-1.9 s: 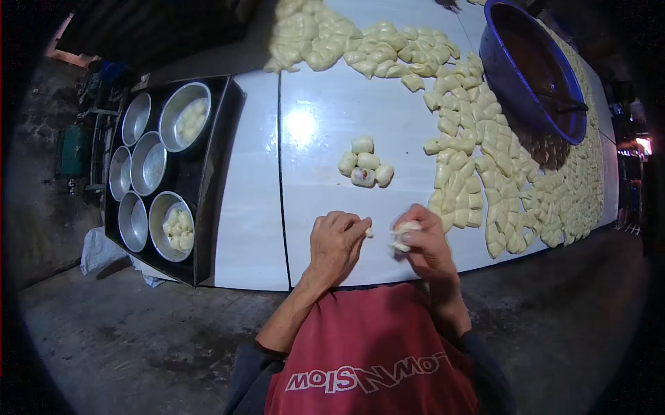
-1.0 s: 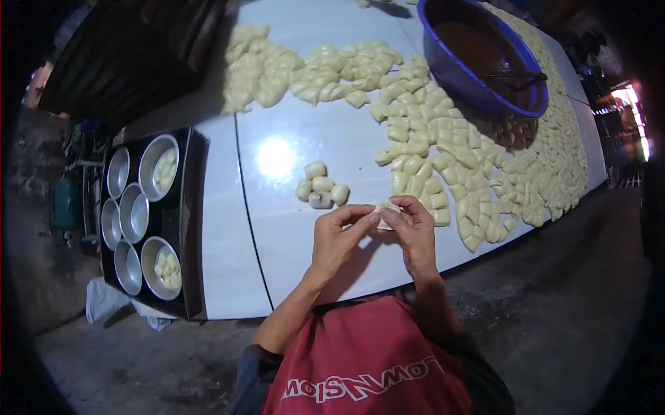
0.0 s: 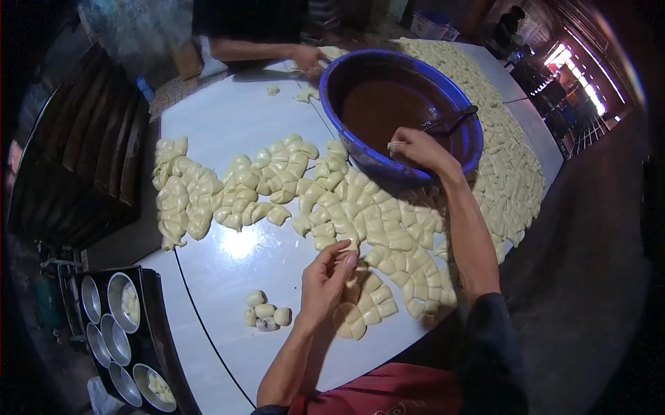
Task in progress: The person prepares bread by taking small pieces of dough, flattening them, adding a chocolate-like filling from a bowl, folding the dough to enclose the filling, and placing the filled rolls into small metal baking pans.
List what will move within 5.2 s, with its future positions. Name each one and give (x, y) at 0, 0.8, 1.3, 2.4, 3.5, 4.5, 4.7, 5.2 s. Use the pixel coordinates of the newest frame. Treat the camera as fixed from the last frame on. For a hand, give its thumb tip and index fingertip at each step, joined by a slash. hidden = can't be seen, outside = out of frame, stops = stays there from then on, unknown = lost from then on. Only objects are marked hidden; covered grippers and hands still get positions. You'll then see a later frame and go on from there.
cluster of filled dough rolls: (265, 312) (265, 312) (265, 312) (265, 312) (270, 308) (269, 306) (236, 325) (123, 341)
piece of dough: (394, 148) (324, 247) (271, 278) (274, 310) (275, 292) hidden hidden hidden
left hand: (351, 257)/(348, 241) (311, 252)/(323, 242) (270, 284)/(268, 269) (266, 306)/(277, 294) (251, 293)/(256, 290) (278, 318)/(257, 289) (246, 340)/(226, 306) (133, 352)/(119, 329)
right hand: (392, 144)/(394, 142) (333, 224)/(328, 226) (277, 287)/(274, 275) (273, 305)/(276, 300) (276, 296)/(279, 286) (274, 302)/(263, 290) (241, 319)/(231, 305) (123, 333)/(122, 324)

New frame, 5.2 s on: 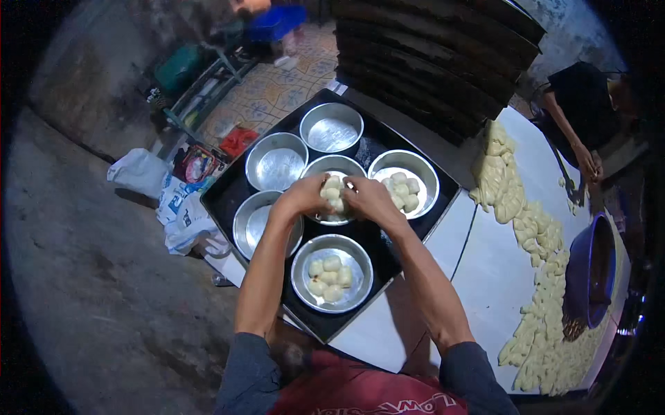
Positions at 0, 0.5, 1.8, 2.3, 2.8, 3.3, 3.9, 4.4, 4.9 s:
strip of dough: hidden hidden (487, 306) (488, 315) (473, 312) (480, 310) (489, 306) stops
piece of dough: hidden hidden hidden hidden (497, 307) (483, 311) (521, 322) (529, 325) (578, 310)
left hand: (334, 214)/(335, 177) (316, 205)/(321, 162) (471, 307)/(471, 293) (473, 308)/(475, 278) (474, 289)/(472, 273) (473, 314)/(476, 302) (505, 326)/(504, 307) (532, 315)/(529, 298) (548, 338)/(550, 320)
right hand: (348, 190)/(350, 181) (402, 211)/(404, 200) (497, 307)/(509, 295) (494, 302)/(495, 293) (495, 313)/(500, 302) (490, 311)/(484, 306) (529, 320)/(527, 308) (528, 326)/(531, 320) (589, 306)/(588, 304)

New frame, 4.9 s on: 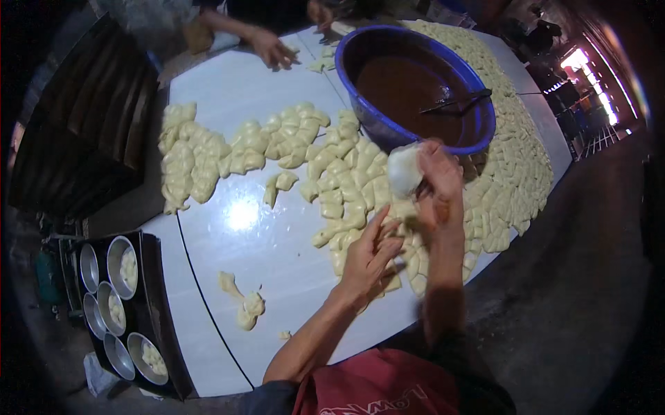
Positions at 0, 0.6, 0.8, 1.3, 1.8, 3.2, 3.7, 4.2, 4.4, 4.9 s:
strip of dough: (244, 303) (244, 303) (244, 303) (244, 303) (244, 303) (227, 287) (227, 282) (229, 280) (229, 277) (233, 296)
piece of dough: (404, 170) (408, 122) (406, 142) (300, 253) (275, 279) hidden hidden hidden hidden hidden
piece of dough: hidden hidden hidden hidden hidden (255, 305) (263, 294) (274, 282) (277, 305) (295, 279)
left hand: (394, 241)/(385, 211) (354, 249)/(351, 237) (363, 226)/(366, 215) (286, 253)/(290, 244) (268, 262)/(274, 251) (263, 311)/(240, 288) (263, 298)/(256, 294) (264, 293)/(261, 290) (263, 290)/(259, 287) (289, 293)/(290, 276)
right hand: (419, 148)/(418, 146) (405, 118)/(406, 119) (404, 116)/(401, 120) (308, 265)/(306, 239) (284, 282)/(277, 265) (265, 304)/(255, 293) (258, 300)/(263, 296) (266, 286)/(269, 281) (265, 304)/(266, 293) (293, 278)/(295, 268)

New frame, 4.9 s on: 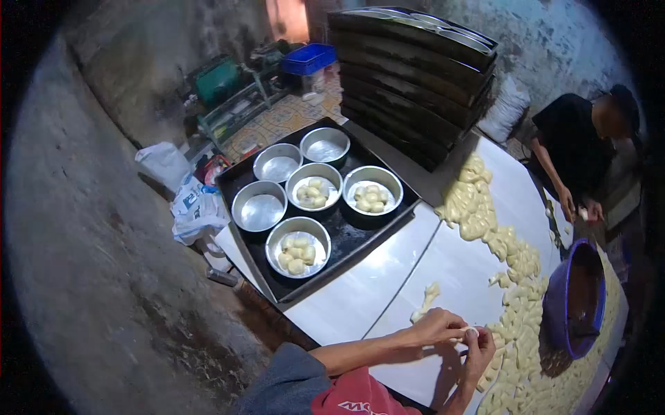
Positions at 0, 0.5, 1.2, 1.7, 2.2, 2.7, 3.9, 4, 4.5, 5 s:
piece of dough: hidden (461, 338) (461, 338) (461, 338) (461, 338) (461, 338) (461, 338) (461, 338) (454, 336) (443, 343)
piece of dough: (471, 332) (520, 353) (559, 318) (548, 318) (490, 313) (486, 322) (473, 318) (460, 322) (444, 329) (444, 329)
left hand: (466, 335)/(465, 327) (520, 365)/(526, 341) (492, 341)/(492, 335) (526, 323)/(525, 325) (482, 315)/(482, 312) (487, 312)/(485, 311) (463, 327)/(465, 298) (457, 325)/(455, 301) (449, 337)/(445, 328) (447, 331)/(443, 335)
right hand: (471, 330)/(473, 327) (519, 359)/(518, 352) (554, 320)/(553, 319) (560, 307)/(557, 307) (480, 325)/(492, 315) (477, 329)/(483, 318) (475, 322)/(473, 317) (467, 323)/(464, 318) (449, 343)/(451, 340) (446, 349)/(446, 346)

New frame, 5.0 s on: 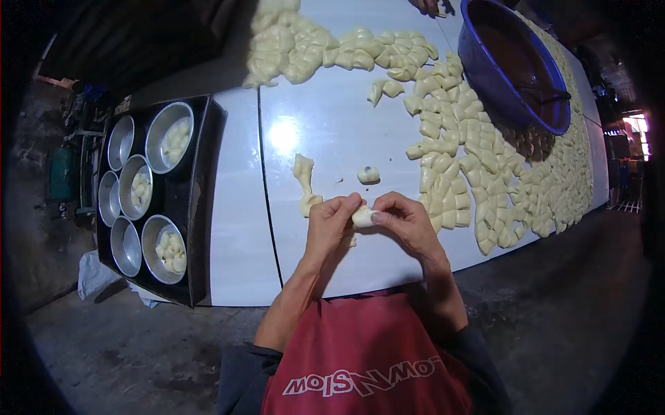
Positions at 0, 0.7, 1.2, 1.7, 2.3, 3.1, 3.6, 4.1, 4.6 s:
strip of dough: (306, 187) (306, 187) (306, 187) (305, 185) (293, 218) stops
piece of dough: (363, 217) (372, 186) hidden hidden hidden (366, 208) stops
piece of dough: hidden hidden hidden (335, 189) (339, 199) (485, 168) (504, 100) (531, 106) (405, 169)
left hand: (360, 197)/(361, 202) (365, 163)/(365, 162) (273, 172)/(274, 158) (309, 199)/(306, 189) (321, 228)/(296, 186) (497, 189)/(460, 127) (441, 181)/(435, 170) (477, 165)/(473, 160) (381, 163)/(385, 159)
right hand: (376, 216)/(375, 212) (380, 177)/(381, 175) (342, 209)/(351, 184) (337, 182)/(327, 183) (350, 197)/(343, 180) (500, 153)/(494, 142) (502, 101)/(498, 98) (534, 91)/(528, 92) (425, 170)/(413, 154)

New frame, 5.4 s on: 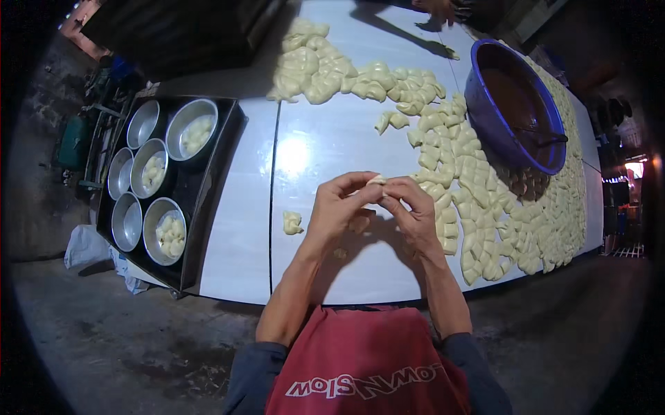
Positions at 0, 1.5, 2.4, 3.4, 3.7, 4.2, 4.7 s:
strip of dough: (292, 222) (293, 222) (374, 222) (504, 125) (498, 130) (384, 170) (356, 176)
piece of dough: (377, 185) (365, 207) stops
left hand: (374, 182)/(375, 176) (296, 225)/(289, 213) (361, 218)/(351, 193) (430, 208)/(428, 199) (455, 168)/(456, 167) (379, 171)/(381, 163) (354, 160)/(355, 154)
right hand: (379, 203)/(379, 187) (337, 255)/(334, 243) (375, 225)/(376, 215) (501, 123)/(500, 127) (501, 113)/(498, 115) (387, 188)/(391, 161) (367, 187)/(362, 169)

